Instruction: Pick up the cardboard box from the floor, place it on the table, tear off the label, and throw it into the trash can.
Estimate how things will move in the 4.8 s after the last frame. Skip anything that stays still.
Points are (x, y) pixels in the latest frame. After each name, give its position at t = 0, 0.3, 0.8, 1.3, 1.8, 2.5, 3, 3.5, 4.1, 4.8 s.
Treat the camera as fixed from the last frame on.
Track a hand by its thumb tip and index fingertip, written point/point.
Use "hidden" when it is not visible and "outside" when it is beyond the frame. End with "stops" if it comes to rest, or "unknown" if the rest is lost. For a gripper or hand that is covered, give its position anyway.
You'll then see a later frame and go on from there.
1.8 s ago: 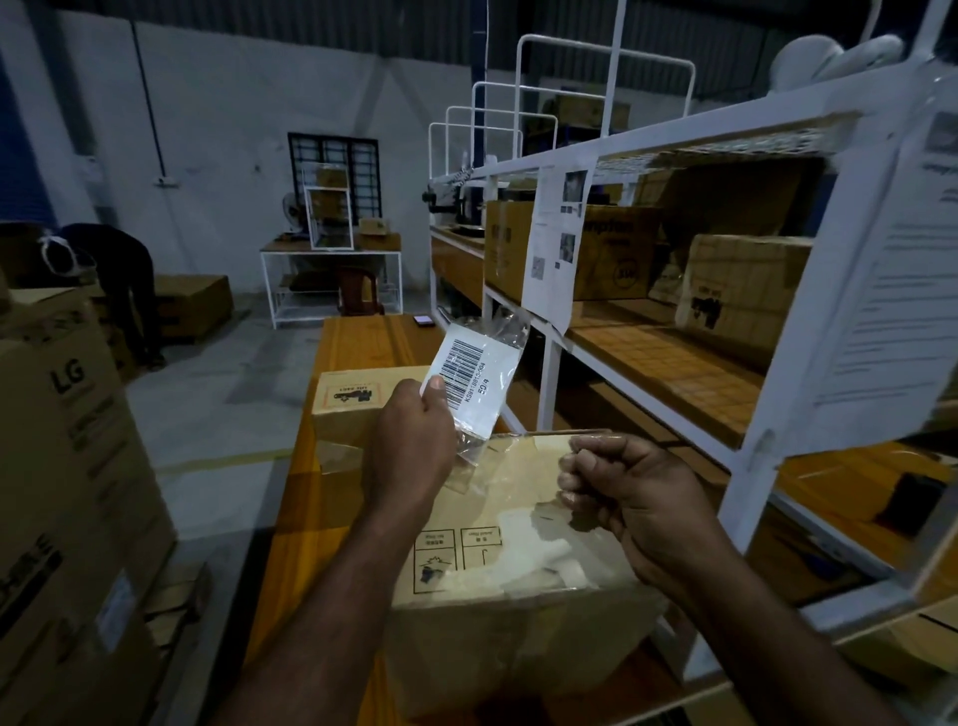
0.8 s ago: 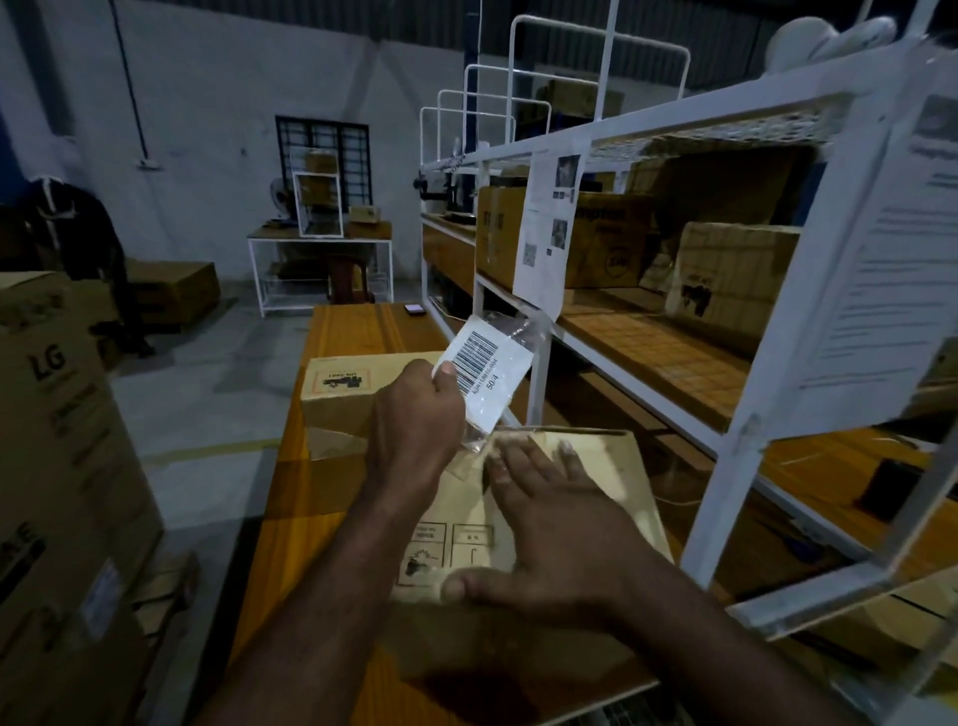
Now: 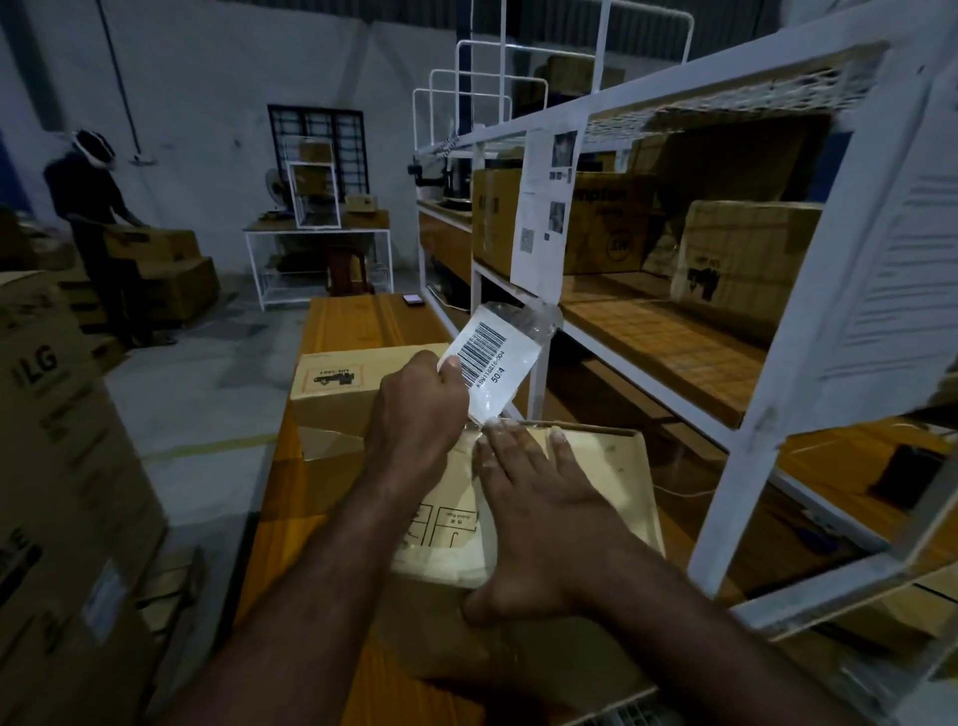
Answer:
taped cardboard box: (521, 566) (523, 572) (518, 586) (524, 574) (527, 569) (529, 570) (519, 548) (387, 282) (359, 355) (357, 361)
barcode label with clear tape: (491, 362) (485, 364) (477, 367) (477, 365) (475, 372) (438, 335) (402, 422) (224, 180) (261, 332) (313, 363)
left hand: (449, 348)/(445, 370) (449, 347)/(444, 364) (436, 349)/(435, 367) (438, 349)/(435, 367) (429, 353)/(425, 375) (407, 337)/(416, 352) (358, 425)/(384, 430) (163, 186)/(179, 204) (221, 336)/(231, 324) (284, 366)/(294, 371)
right hand: (446, 596)/(472, 419) (455, 582)/(478, 440) (447, 613)/(476, 427) (468, 650)/(500, 554) (413, 572)/(490, 427) (472, 615)/(510, 575) (617, 460)/(613, 488) (488, 197)/(498, 199) (428, 365)/(435, 355) (374, 376)/(383, 383)

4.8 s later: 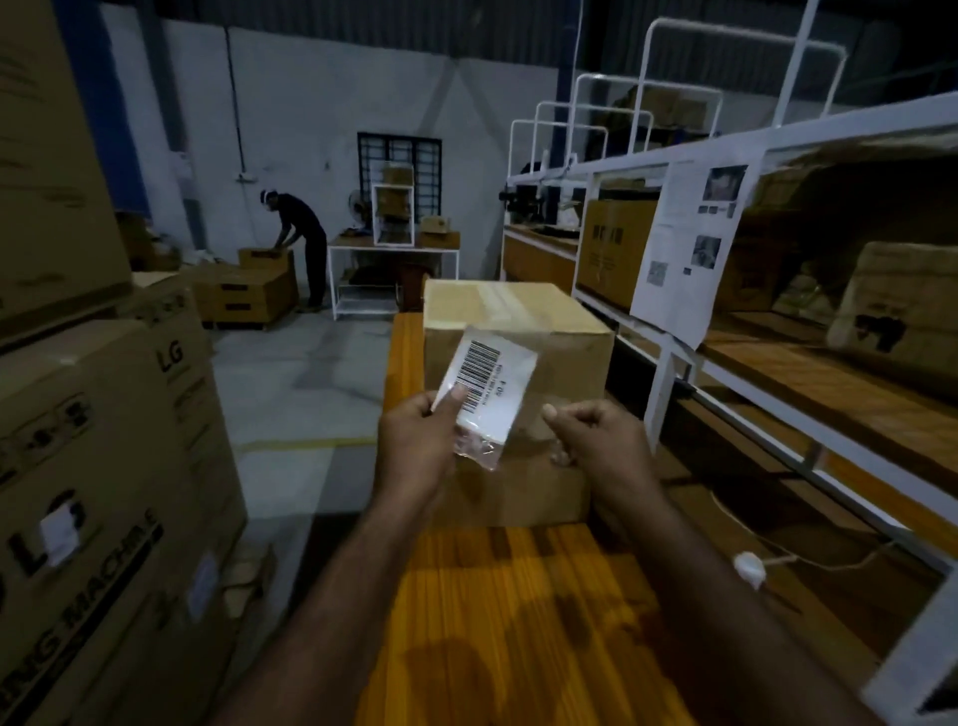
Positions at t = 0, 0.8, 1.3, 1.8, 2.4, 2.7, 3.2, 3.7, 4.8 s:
barcode label with clear tape: (486, 389) outside hidden hidden hidden hidden hidden hidden hidden
left hand: (459, 390)/(467, 395) outside unknown
right hand: (548, 409)/(553, 416) outside outside outside outside outside outside unknown

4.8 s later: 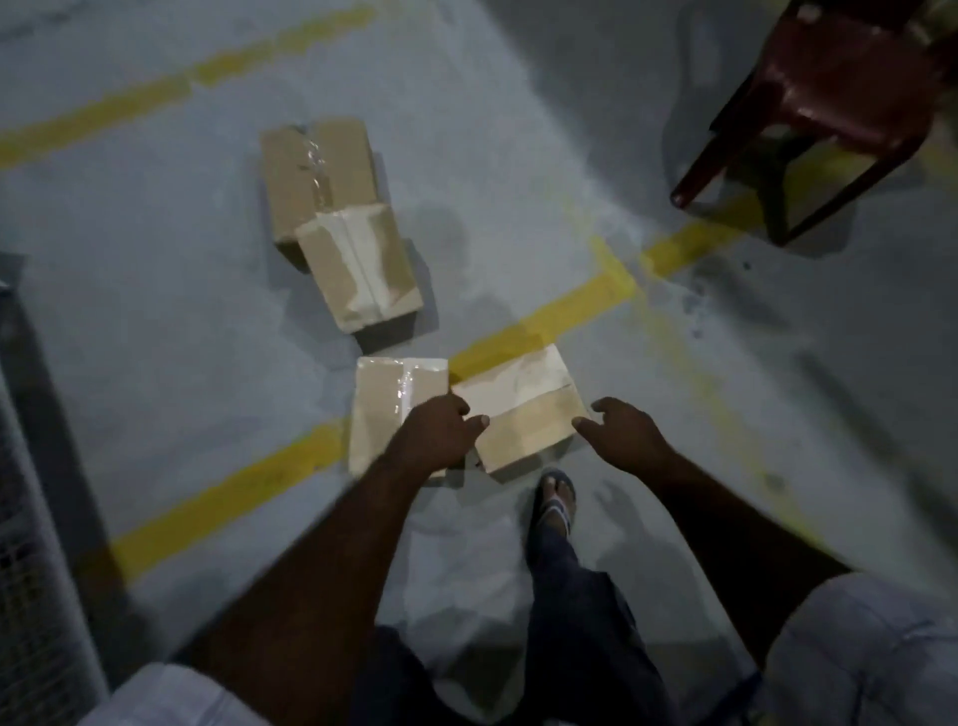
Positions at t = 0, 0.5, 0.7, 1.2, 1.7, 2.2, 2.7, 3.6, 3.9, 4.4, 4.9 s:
cardboard box with handling symbols: (521, 407) (522, 400) (523, 398) (481, 302) outside hidden hidden hidden hidden hidden hidden
white paper barcode label: hidden hidden hidden (404, 318) outside hidden hidden hidden hidden hidden hidden
left hand: (487, 419)/(464, 419) (505, 424)/(490, 440) (504, 425)/(495, 432) (471, 346)/(444, 312) unknown
right hand: (573, 419)/(596, 409) (564, 396)/(581, 390) (561, 397)/(570, 408) (568, 266)/(573, 311) (239, 241)/(235, 308) outside unknown

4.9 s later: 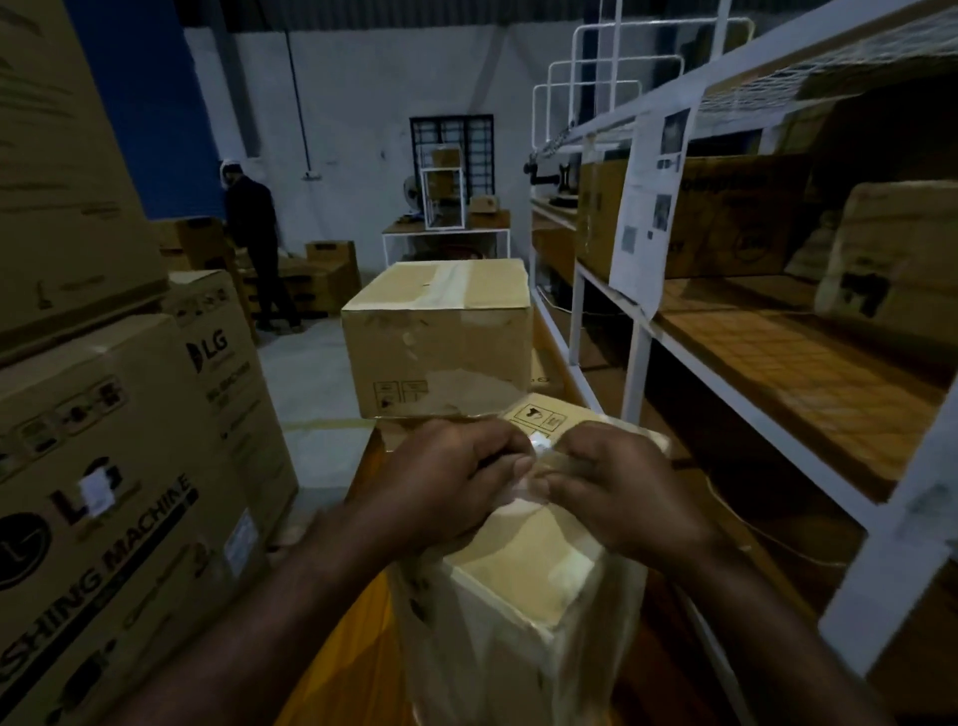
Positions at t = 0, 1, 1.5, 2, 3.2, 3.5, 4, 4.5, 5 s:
cardboard box with handling symbols: (524, 569) (502, 549) (502, 549) (502, 549) (525, 564) (522, 561) (526, 565) (520, 555) (503, 559)
white paper barcode label: (536, 452) (536, 430) (577, 426) (555, 408) (556, 406) (566, 398) (559, 364) (526, 356) (517, 366)
left hand: (524, 461)/(537, 454) (522, 419)/(537, 394) (546, 409)/(552, 410) (515, 397)/(523, 401) (530, 429)/(520, 431) (518, 420)/(509, 428) (533, 380)/(540, 367) (513, 361)/(518, 356) (506, 366)/(503, 369)
right hand: (532, 473)/(544, 471) (531, 411)/(542, 418) (584, 402)/(576, 408) (568, 381)/(570, 382) (547, 398)/(543, 389) (572, 370)/(565, 362) (568, 366)/(573, 347) (445, 496)/(488, 420) (433, 477)/(482, 433)

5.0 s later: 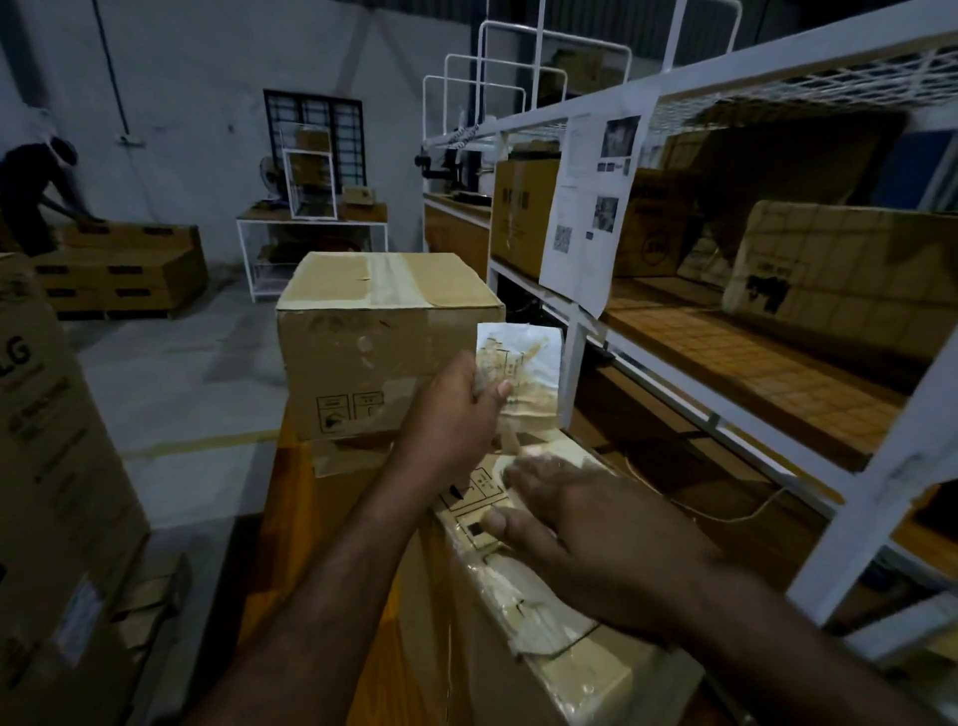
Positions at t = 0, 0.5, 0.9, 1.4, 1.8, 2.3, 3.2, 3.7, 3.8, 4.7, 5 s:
cardboard box with handling symbols: (546, 591) (536, 615) (551, 643) (555, 648) (561, 649) (562, 649) (557, 699) (562, 693) (568, 710) (557, 719) (542, 709)
white paper barcode label: (518, 371) (507, 371) (501, 371) (507, 381) (498, 379) (507, 382) (507, 379) (517, 381) (520, 377) (638, 484) (593, 488)
left hand: (508, 372)/(500, 376) (495, 371)/(485, 380) (490, 372)/(486, 376) (495, 375)/(492, 373) (486, 375)/(477, 377) (491, 375)/(487, 369) (498, 378)/(498, 376) (510, 387)/(506, 379) (513, 386)/(512, 373) (647, 653)/(592, 527) (564, 631)/(522, 507)
right hand: (479, 515)/(492, 450) (495, 549)/(527, 473) (496, 626)/(521, 505) (485, 498)/(517, 472) (511, 572)/(511, 503) (549, 573)/(537, 499) (569, 643)/(565, 522) (469, 615)/(526, 600) (505, 635)/(563, 650) (668, 488)/(684, 503) (623, 508)/(621, 508)

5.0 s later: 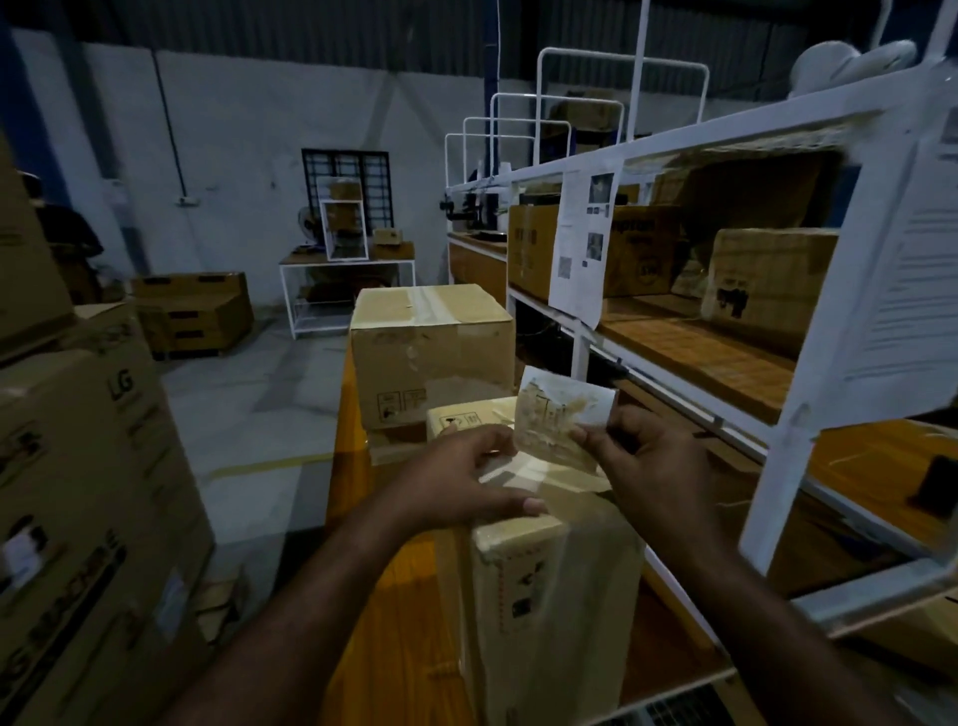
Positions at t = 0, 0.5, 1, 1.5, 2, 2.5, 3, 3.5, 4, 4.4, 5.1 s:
cardboard box with handling symbols: (536, 554) (551, 547) (586, 394) (531, 129) (439, 260) (436, 271) (436, 271) hidden hidden hidden hidden
white paper barcode label: (563, 419) (568, 415) (620, 154) outside (431, 270) (321, 396) outside outside outside outside hidden
left hand: (547, 503)/(524, 446) (501, 464)/(484, 442) (463, 346)/(408, 323) (483, 191)/(374, 169) (477, 326)/(455, 313) (345, 401)/(325, 388) outside outside unknown
right hand: (581, 430)/(580, 431) (587, 415)/(583, 413) (656, 148)/(638, 184) outside (455, 273)/(456, 276) (341, 397)/(354, 400) outside outside outside outside unknown

